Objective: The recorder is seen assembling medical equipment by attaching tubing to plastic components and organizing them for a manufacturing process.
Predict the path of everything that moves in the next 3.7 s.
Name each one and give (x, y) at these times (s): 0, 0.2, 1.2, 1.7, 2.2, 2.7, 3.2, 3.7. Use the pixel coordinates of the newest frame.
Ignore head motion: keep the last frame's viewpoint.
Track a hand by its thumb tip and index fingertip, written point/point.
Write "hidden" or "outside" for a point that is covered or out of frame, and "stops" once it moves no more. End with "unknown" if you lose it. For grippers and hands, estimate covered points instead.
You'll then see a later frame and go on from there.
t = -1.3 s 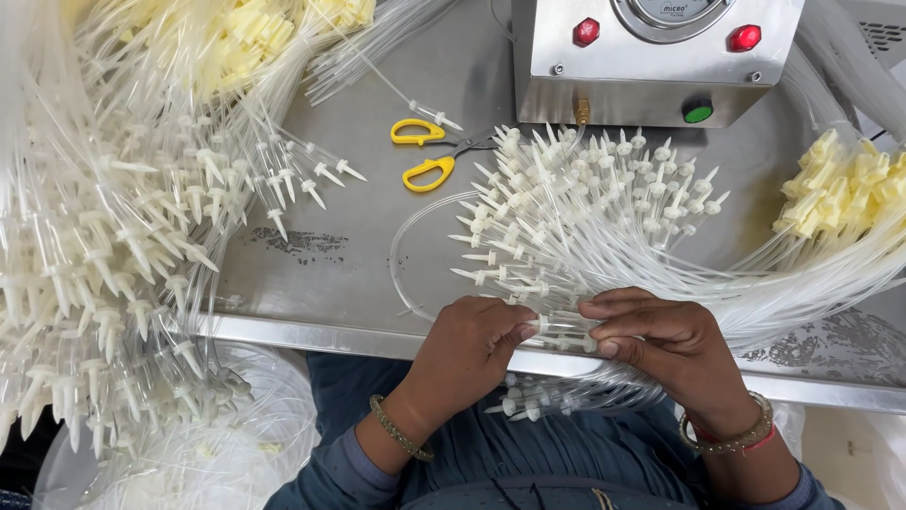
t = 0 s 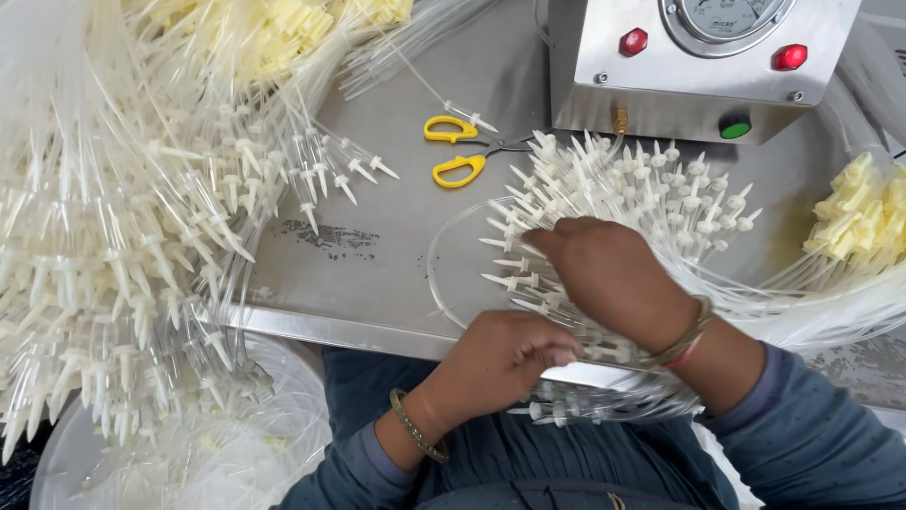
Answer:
clear tubing with white spike: (538, 251) (583, 236) (595, 315) (588, 322) (590, 310) hidden hidden hidden
clear tubing with white spike: hidden hidden hidden hidden hidden (539, 233) (594, 288) (595, 291)
thin clear tester hose: (433, 241) (432, 239) (431, 221) (433, 223) (434, 222) (437, 232) stops
left hand: (567, 357)/(577, 350) (544, 304)/(555, 297) (549, 319)/(569, 304) (565, 323)/(569, 313) (560, 309)/(561, 303) (562, 355)/(573, 342) (539, 297)/(555, 281) (546, 304)/(558, 287)
right hand: (565, 268)/(534, 237) (606, 255)/(575, 224) (653, 293)/(632, 280) (616, 338)/(604, 327) (668, 292)/(651, 283) (560, 259)/(537, 229) (646, 296)/(615, 273) (642, 302)/(613, 277)

